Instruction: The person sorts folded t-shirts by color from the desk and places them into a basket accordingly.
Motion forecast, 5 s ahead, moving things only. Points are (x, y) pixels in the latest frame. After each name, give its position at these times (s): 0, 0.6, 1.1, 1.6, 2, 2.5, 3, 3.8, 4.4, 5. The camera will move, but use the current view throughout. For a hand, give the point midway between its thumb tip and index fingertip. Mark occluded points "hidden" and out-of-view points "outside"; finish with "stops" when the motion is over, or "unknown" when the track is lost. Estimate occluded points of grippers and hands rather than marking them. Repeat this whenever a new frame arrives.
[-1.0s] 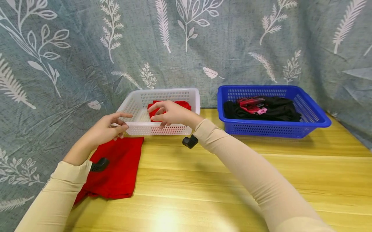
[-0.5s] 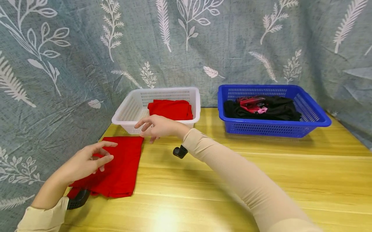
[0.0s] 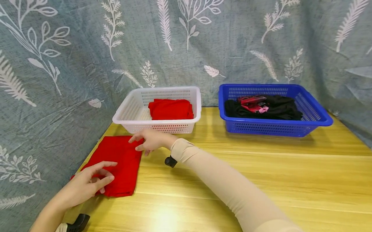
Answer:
folded red t-shirt: (115, 165) (116, 165) (119, 167) (131, 167) (149, 168) (167, 168) (167, 169) (167, 169) (169, 170) (171, 169)
left hand: (124, 170) (126, 172) (127, 171) (136, 171) (149, 172) (162, 172) (147, 157) (154, 159) (159, 163) (163, 162)
right hand: (139, 146) (143, 155) (149, 163) (158, 174) (168, 181) (185, 186) (202, 172) (198, 161) (193, 165) (190, 162)

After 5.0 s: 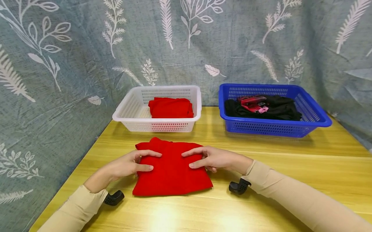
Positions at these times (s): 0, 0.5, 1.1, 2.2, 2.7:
folded red t-shirt: (171, 168) (174, 165) (172, 156) (170, 119) (169, 102)
left hand: (163, 161) (166, 158) (162, 149) (158, 113) (158, 96)
right hand: (190, 160) (192, 158) (194, 149) (194, 114) (192, 97)

